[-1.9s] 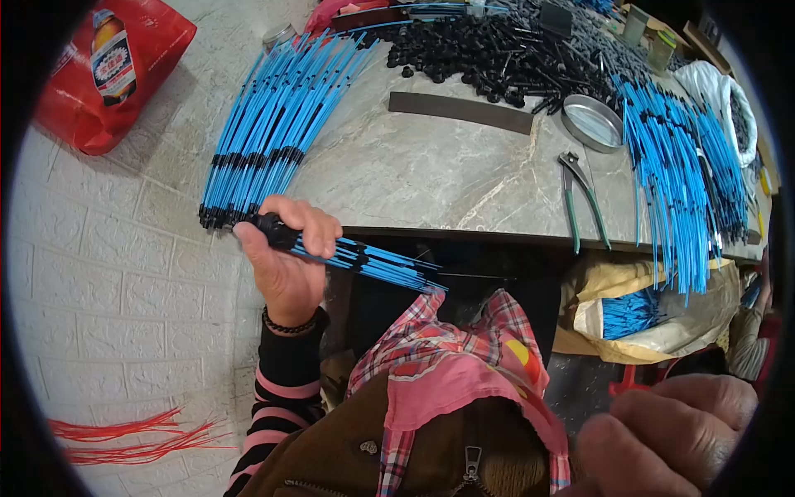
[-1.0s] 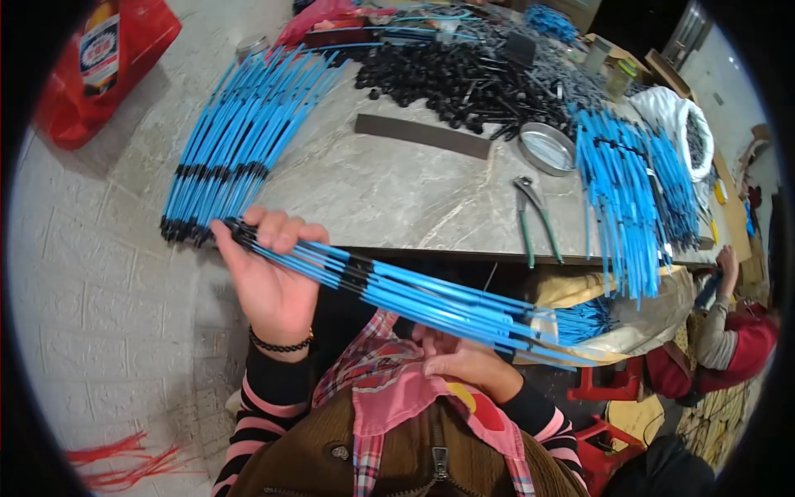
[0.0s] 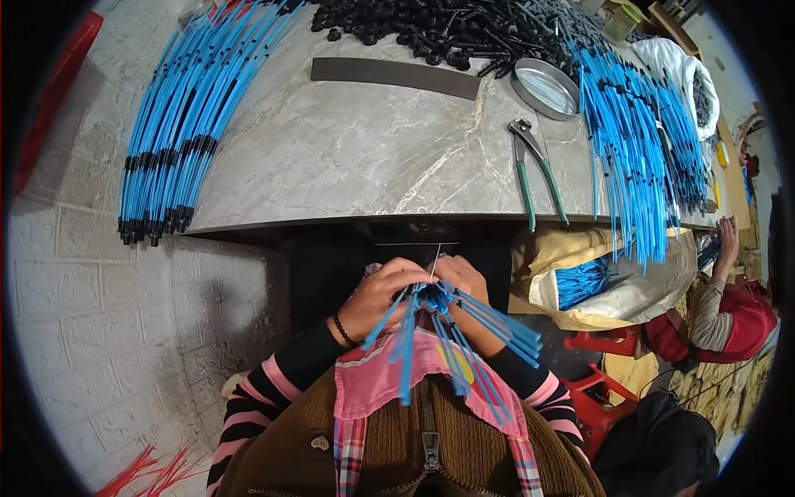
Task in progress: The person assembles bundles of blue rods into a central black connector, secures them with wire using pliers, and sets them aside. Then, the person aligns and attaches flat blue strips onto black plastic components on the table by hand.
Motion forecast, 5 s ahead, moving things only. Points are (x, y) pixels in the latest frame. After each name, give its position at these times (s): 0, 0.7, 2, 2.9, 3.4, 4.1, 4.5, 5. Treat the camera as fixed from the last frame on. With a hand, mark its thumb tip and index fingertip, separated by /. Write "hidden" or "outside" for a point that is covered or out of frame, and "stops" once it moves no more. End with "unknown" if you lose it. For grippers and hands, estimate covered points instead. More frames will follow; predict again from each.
bundle of blue rods threaded on wire: (432, 302) (429, 308) (451, 307) (444, 309) (447, 306) (445, 296) (446, 307) (443, 308)
left hand: (421, 307)/(432, 282) (433, 321)/(430, 286) (442, 305)/(429, 302) (440, 317)/(433, 311) (441, 310)/(439, 310) (444, 299)/(441, 295) (443, 310)/(438, 297) (441, 310)/(435, 301)
right hand: (426, 291)/(435, 277) (441, 311)/(438, 303) (455, 308)/(455, 302) (465, 306)/(461, 307) (474, 306)/(468, 309) (452, 294)/(463, 286) (445, 295)/(462, 294) (450, 310)/(456, 303)

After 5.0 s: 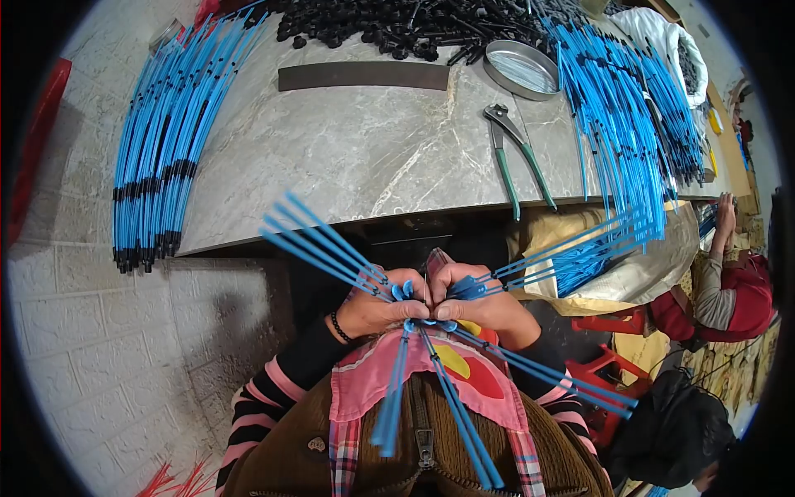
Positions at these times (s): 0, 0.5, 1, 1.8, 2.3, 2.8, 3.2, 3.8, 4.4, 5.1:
bundle of blue rods threaded on wire: (429, 308) (428, 305) (426, 304) (426, 294) (408, 300) (406, 298) (426, 309) (475, 328) stops
black plastic connector: hidden hidden hidden hidden hidden (450, 41) (436, 194) (458, 282) (453, 293) (448, 299)
left hand: (426, 311)/(421, 301) (424, 300)/(423, 297) (421, 308)/(421, 299) (417, 298)/(418, 286) (404, 304)/(408, 296) (399, 305)/(404, 299) (420, 315)/(425, 308) (439, 327)/(443, 315) (440, 325)/(447, 312) (434, 326)/(439, 307)
right hand: (435, 311)/(441, 302) (434, 312)/(439, 298) (436, 310)/(442, 299) (431, 298)/(439, 288) (479, 125)/(474, 95) (467, 39)/(463, 31) (454, 205)/(449, 180) (454, 305)/(445, 281) (452, 292)/(448, 289) (458, 291)/(459, 292)

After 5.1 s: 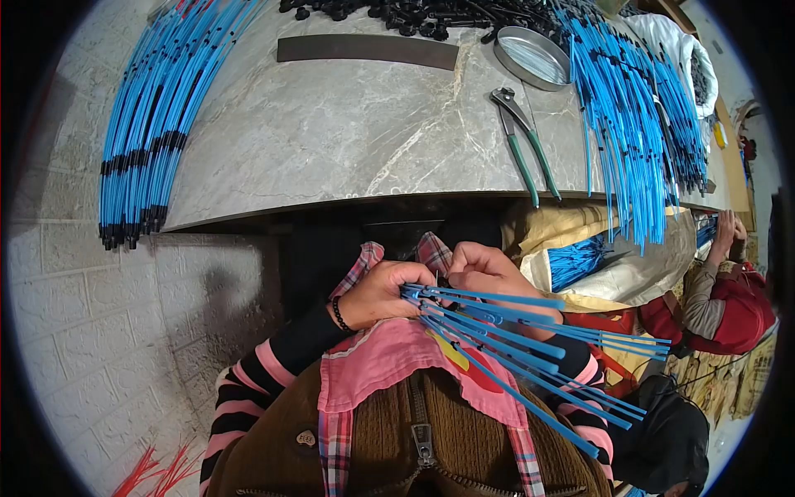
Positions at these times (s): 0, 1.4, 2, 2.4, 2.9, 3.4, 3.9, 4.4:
bundle of blue rods threaded on wire: (470, 323) (464, 313) (417, 279) (393, 281) (389, 280) (394, 284) (391, 286) (387, 283)
black plastic connector: (442, 287) (438, 286) (413, 271) (397, 270) (395, 273) stops
left hand: (426, 314)/(433, 295) (422, 303)/(436, 275) (411, 284)/(413, 263) (397, 285)/(402, 261) (395, 287)/(404, 266) (398, 289)/(399, 266) (393, 296)/(401, 269) (392, 292)/(398, 265)
right hand: (454, 279)/(455, 280) (444, 277)/(450, 277) (417, 294)/(413, 268) (402, 285)/(403, 260) (418, 282)/(407, 267) (399, 294)/(402, 272) (399, 294)/(404, 278) (399, 285)/(394, 261)

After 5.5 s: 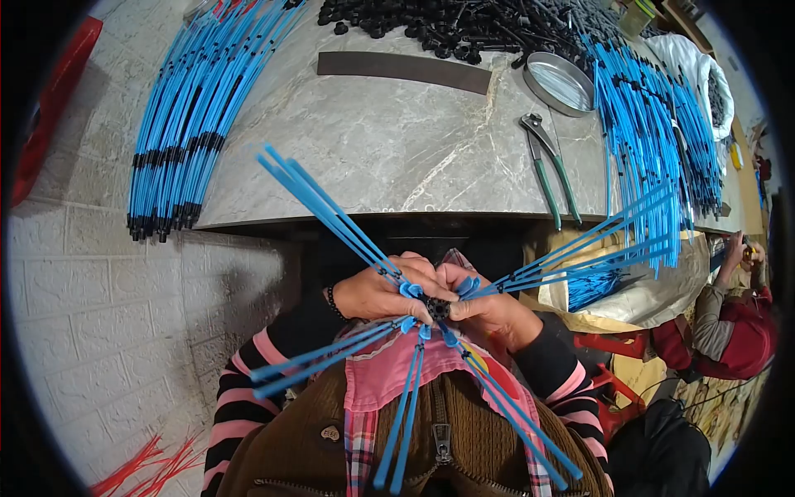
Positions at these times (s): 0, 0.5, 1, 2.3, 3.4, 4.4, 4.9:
bundle of blue rods threaded on wire: (432, 311) (433, 301) (426, 297) (419, 273) (399, 266) (404, 287) (400, 288)
black plastic connector: (437, 308) (437, 298) (430, 295) (425, 270) (398, 277) (397, 287) (392, 289)
left hand: (427, 325)/(449, 299) (427, 320)/(440, 290) (418, 319)/(433, 291) (436, 286)/(433, 260) (400, 296)/(410, 273) (415, 304)/(408, 291) (403, 304)/(403, 290)
right hand: (445, 309)/(447, 293) (439, 319)/(436, 292) (423, 319)/(426, 292) (423, 282)/(440, 272) (415, 284)/(415, 277) (408, 301)/(404, 275) (407, 296)/(408, 280)

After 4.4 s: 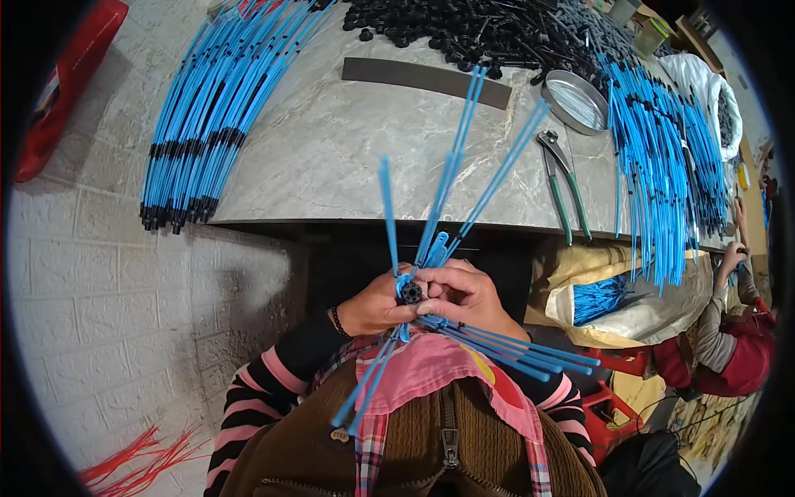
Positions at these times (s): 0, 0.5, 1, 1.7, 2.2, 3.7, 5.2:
bundle of blue rods threaded on wire: (419, 293) (413, 294) (408, 292) (385, 300) (373, 307) (385, 301) (386, 292)
black plastic connector: (411, 293) (406, 295) (400, 292) (376, 297) (368, 303) (377, 300) (377, 290)
green-handled pliers: (562, 178) (562, 178) (562, 178) (563, 214) (460, 295) (429, 314) (428, 292)
left hand: (428, 311)/(421, 298) (415, 310)/(415, 296) (419, 306)/(422, 292) (402, 309)/(419, 283) (393, 313)/(410, 285) (397, 317)/(415, 286) (397, 312)/(412, 279)
right hand: (422, 307)/(420, 281) (421, 302)/(423, 287) (419, 299)/(418, 285) (561, 244)/(570, 229) (476, 318)/(467, 297) (446, 348)/(437, 329) (435, 317)/(434, 284)

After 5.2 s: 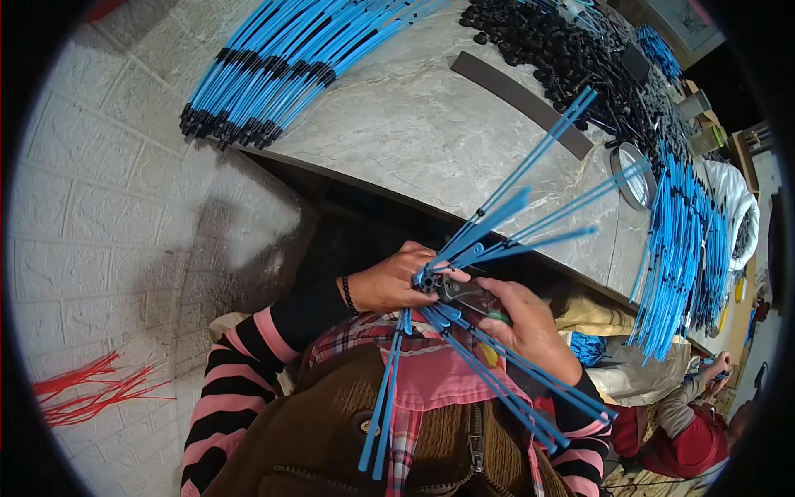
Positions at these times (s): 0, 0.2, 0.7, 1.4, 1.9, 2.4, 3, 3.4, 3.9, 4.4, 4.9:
bundle of blue rods threaded on wire: (436, 287) (434, 288) (430, 287) (432, 292) (433, 286) (435, 288) (392, 228) (396, 222) (354, 190) (365, 210) (304, 124)
black plastic connector: (429, 282) (425, 286) (424, 284) (425, 289) (425, 284) (428, 285) (396, 250) (403, 253) (391, 252) (381, 250) hidden
green-handled pliers: (479, 299) (470, 310) (463, 303) (472, 306) (475, 301) (482, 302) (583, 228) (606, 195) (606, 195) (606, 195) hidden
left hand: (441, 309)/(466, 282) (435, 308)/(461, 285) (439, 303)/(459, 279) (441, 311)/(462, 286) (445, 302)/(463, 279) (437, 307)/(464, 284) (418, 274)/(434, 243) (430, 273)/(444, 248) (411, 271)/(422, 240) (399, 259)/(414, 239) (397, 280)/(409, 259)
right hand: (478, 324)/(487, 294) (471, 342)/(474, 310) (448, 318)/(460, 296) (481, 331)/(471, 308) (469, 321)/(483, 307) (491, 323)/(503, 305) (581, 247)/(599, 242) (597, 249)/(613, 246) (512, 206)/(527, 190) (504, 220)/(521, 201) (549, 221)/(560, 204)

